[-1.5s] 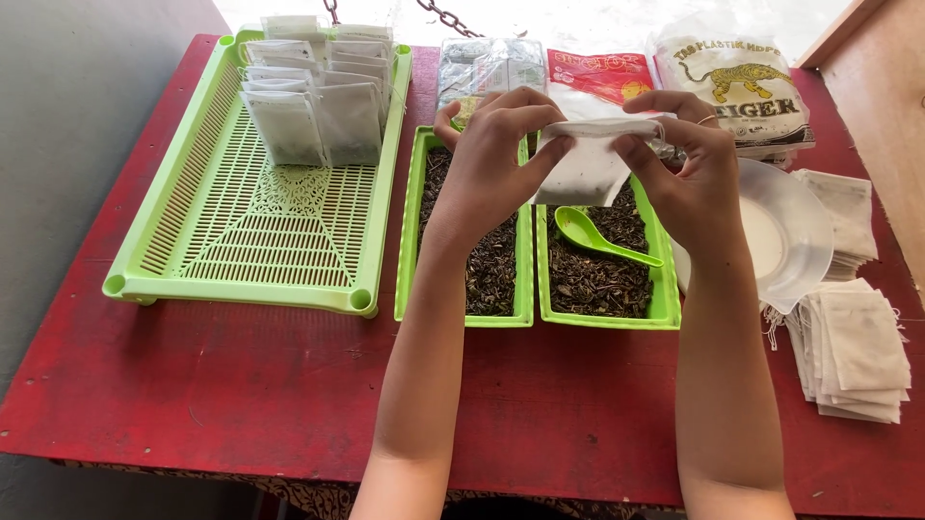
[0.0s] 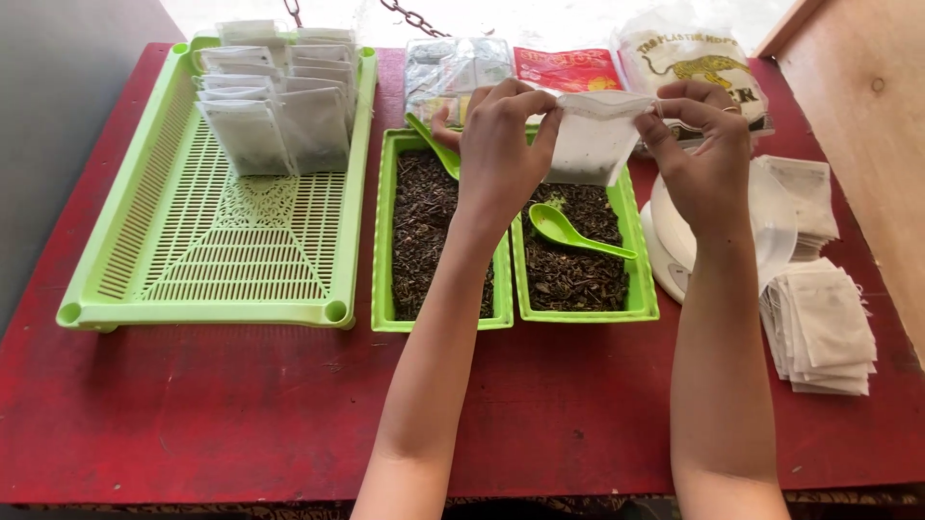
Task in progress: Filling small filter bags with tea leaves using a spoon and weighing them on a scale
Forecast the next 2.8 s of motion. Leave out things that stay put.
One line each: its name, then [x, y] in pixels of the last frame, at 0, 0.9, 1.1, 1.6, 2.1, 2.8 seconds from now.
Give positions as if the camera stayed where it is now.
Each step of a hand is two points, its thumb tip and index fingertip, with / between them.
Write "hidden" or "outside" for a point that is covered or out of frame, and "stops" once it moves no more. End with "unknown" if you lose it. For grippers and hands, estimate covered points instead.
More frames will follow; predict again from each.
white filter bag with tea leaves: [593, 139] [759, 161] [744, 170] [734, 160] [728, 165] [728, 165]
left hand: [562, 113]/[561, 116] [737, 124]/[733, 138] [713, 132]/[713, 150] [721, 127]/[699, 131] [713, 132]/[689, 123] [730, 118]/[700, 116]
right hand: [636, 117]/[644, 112] [813, 157]/[819, 157] [789, 171]/[794, 175] [791, 158]/[811, 127] [829, 155]/[835, 142] [769, 159]/[770, 172]

